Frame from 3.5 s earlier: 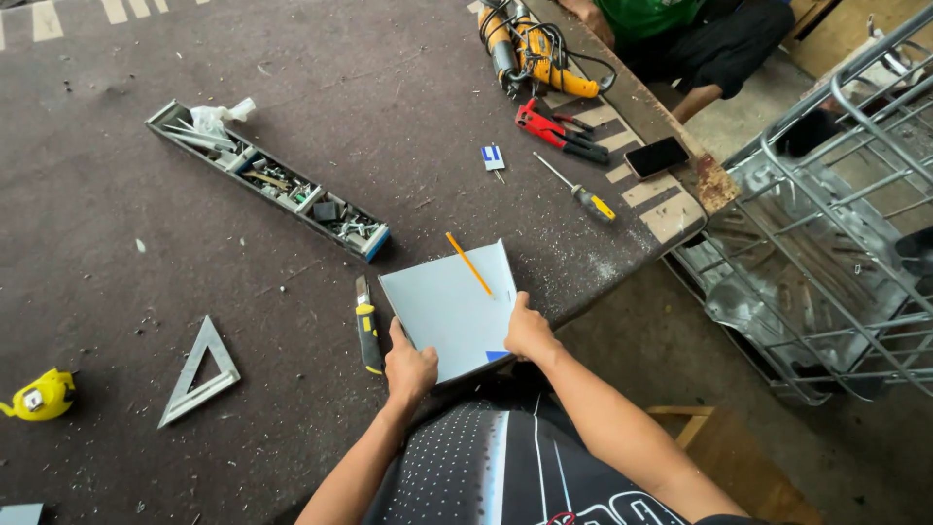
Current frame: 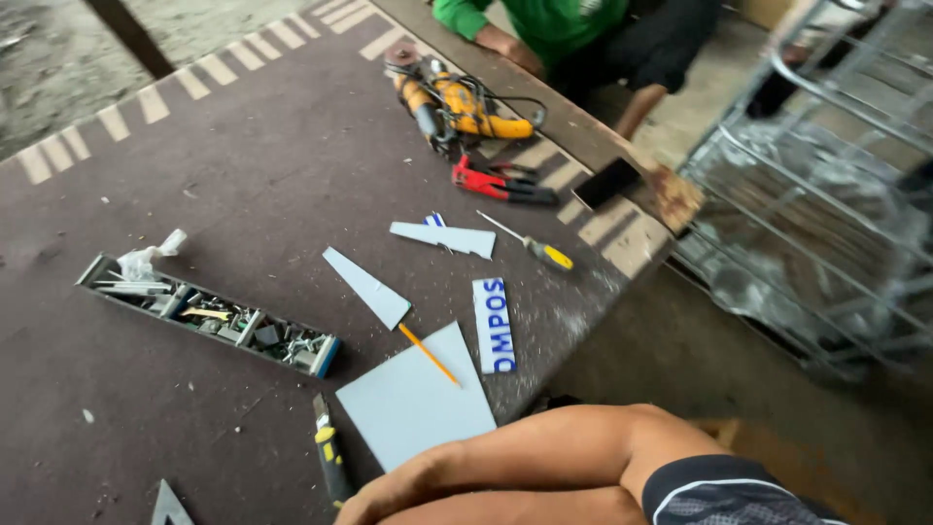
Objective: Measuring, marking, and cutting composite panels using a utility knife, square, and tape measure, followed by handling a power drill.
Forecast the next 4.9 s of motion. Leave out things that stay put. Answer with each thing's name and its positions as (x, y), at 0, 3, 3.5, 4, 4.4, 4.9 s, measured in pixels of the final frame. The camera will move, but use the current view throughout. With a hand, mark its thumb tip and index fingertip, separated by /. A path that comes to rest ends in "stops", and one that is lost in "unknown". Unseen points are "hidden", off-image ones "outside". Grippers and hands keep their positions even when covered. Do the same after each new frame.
yellow corded power drill: (464, 105) (464, 105) (464, 105) (464, 105) (480, 144) (449, 291)

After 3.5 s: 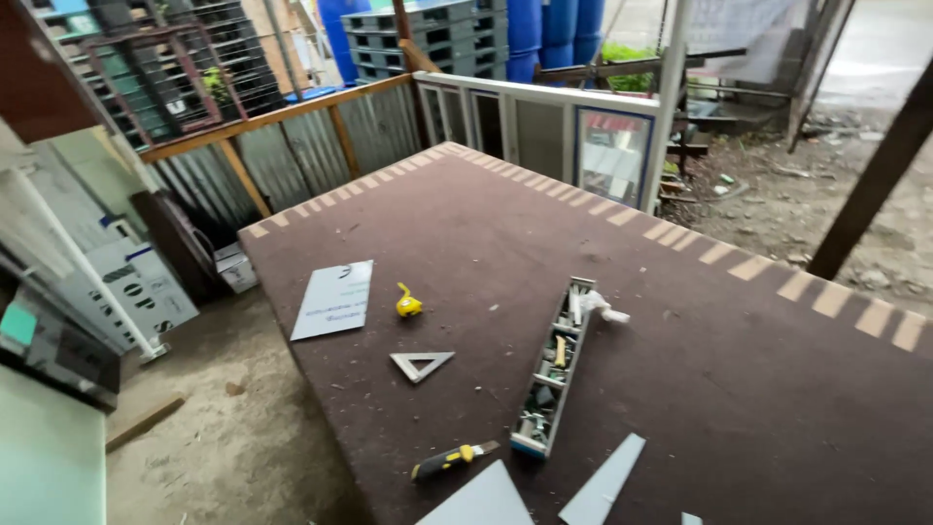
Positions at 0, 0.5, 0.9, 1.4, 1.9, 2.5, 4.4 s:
yellow corded power drill: outside outside outside (601, 515) (444, 436) (366, 443) (301, 382)

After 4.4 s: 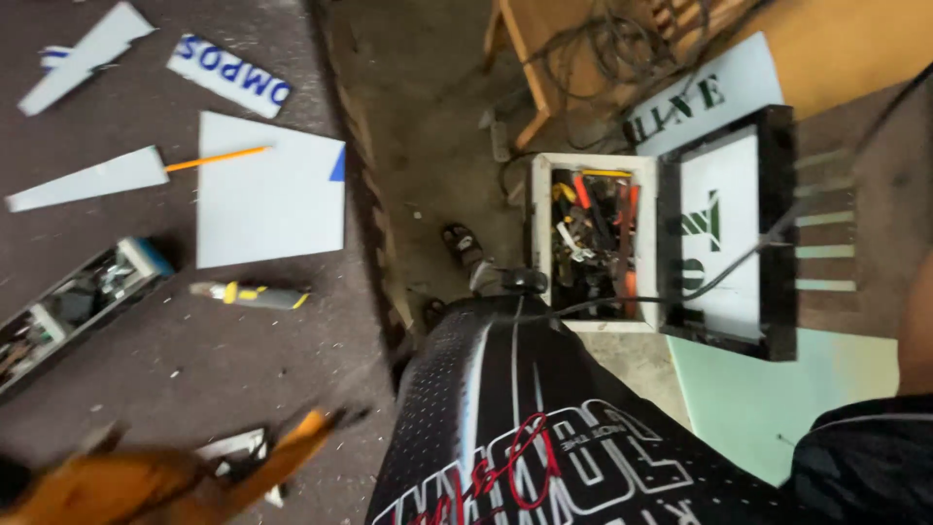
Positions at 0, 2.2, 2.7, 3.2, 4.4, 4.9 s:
yellow corded power drill: (131, 489) (120, 202) hidden hidden hidden hidden
white power strip with black extension cord: (499, 139) (499, 139) (552, 88) (615, 7) outside outside
left hand: (204, 414)/(207, 295) (122, 184)/(123, 173) unknown

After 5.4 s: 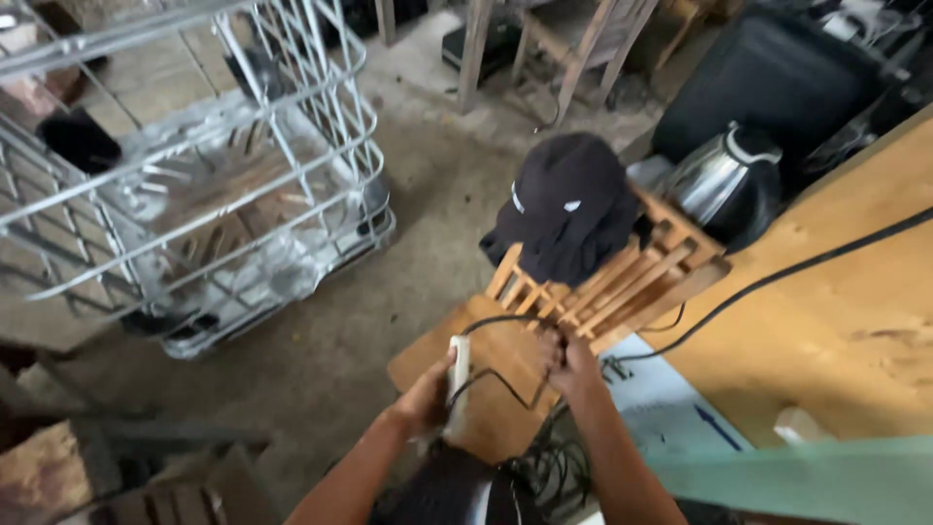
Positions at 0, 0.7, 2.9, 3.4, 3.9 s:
white power strip with black extension cord: (458, 384) (391, 404) (543, 478) hidden hidden
left hand: (454, 348)/(489, 368) (408, 390)/(404, 405) outside outside unknown
right hand: (560, 319)/(557, 335) (593, 424)/(579, 428) unknown

